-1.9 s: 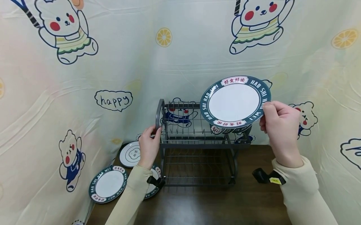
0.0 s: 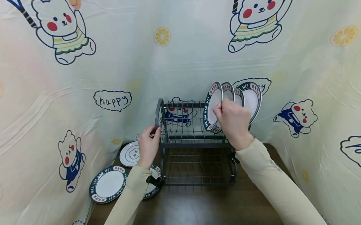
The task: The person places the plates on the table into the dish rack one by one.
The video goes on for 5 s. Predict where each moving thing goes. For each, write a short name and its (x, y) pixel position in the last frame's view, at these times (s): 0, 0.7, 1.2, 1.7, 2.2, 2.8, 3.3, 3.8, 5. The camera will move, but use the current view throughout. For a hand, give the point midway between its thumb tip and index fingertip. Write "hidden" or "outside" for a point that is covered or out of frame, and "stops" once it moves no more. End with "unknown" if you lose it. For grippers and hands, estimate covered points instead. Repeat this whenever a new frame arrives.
right hand: (219, 110) (213, 112) (211, 112) (213, 113) (215, 116) (235, 120) (263, 121) (256, 126) (244, 128)

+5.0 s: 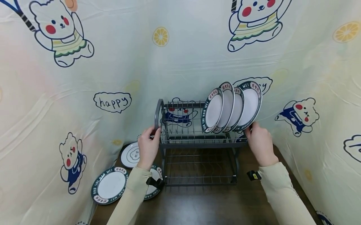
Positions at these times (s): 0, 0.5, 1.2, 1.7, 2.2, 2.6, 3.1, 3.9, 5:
left hand: (155, 128) (152, 130) (139, 154) (133, 167) (130, 179) (128, 188) (128, 194) (130, 196) (130, 198)

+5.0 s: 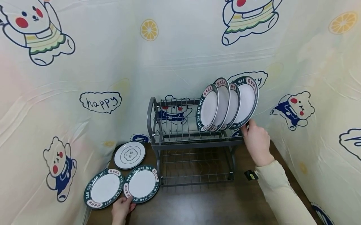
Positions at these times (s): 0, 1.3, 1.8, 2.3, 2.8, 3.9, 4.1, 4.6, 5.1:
white plate with green lettered rim: (142, 184) (139, 185) (138, 184) (136, 183) (133, 180) (128, 173) (127, 171) (121, 168) (119, 167)
left hand: (125, 200) (121, 197) (119, 197) (116, 195) (112, 193) (105, 186) (103, 185) (95, 183) (91, 180)

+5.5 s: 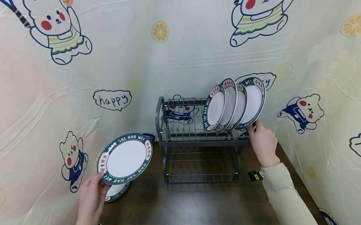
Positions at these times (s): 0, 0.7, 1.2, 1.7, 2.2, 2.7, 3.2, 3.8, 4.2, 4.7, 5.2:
white plate with green lettered rim: (125, 159) (127, 157) (132, 155) (140, 152) (151, 150) (161, 149) (166, 150) (171, 150) (175, 149) (182, 150) (190, 150)
left hand: (100, 170) (98, 166) (101, 163) (109, 160) (120, 155) (130, 153) (135, 151) (140, 150) (144, 150) (152, 151) (158, 151)
right hand: (248, 126) (248, 126) (247, 125) (247, 125) (248, 125) (248, 125) (248, 124) (252, 131) (247, 134) (226, 144) (216, 149)

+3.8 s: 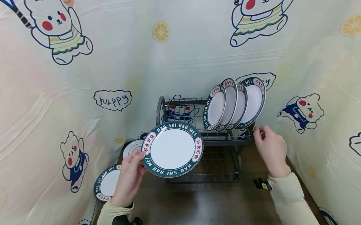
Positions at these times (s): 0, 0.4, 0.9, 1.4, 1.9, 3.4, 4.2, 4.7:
white plate with green lettered rim: (172, 149) (175, 149) (183, 150) (191, 149) (194, 150) (206, 133) (211, 111) (212, 101)
left hand: (141, 150) (145, 150) (152, 151) (159, 150) (163, 151) (153, 130) (153, 127) (154, 126)
right hand: (253, 131) (247, 133) (227, 144) (217, 148) (216, 150) (225, 131) (229, 115) (222, 106)

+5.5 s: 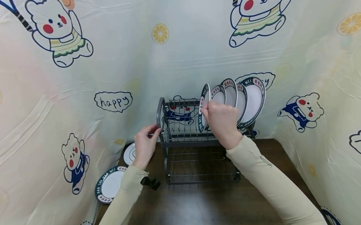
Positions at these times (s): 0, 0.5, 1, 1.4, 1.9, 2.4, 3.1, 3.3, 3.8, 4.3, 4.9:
right hand: (205, 109) (204, 109) (203, 111) (206, 110) (208, 114) (213, 117) (232, 122) (238, 124) (254, 125) (260, 125) (251, 126)

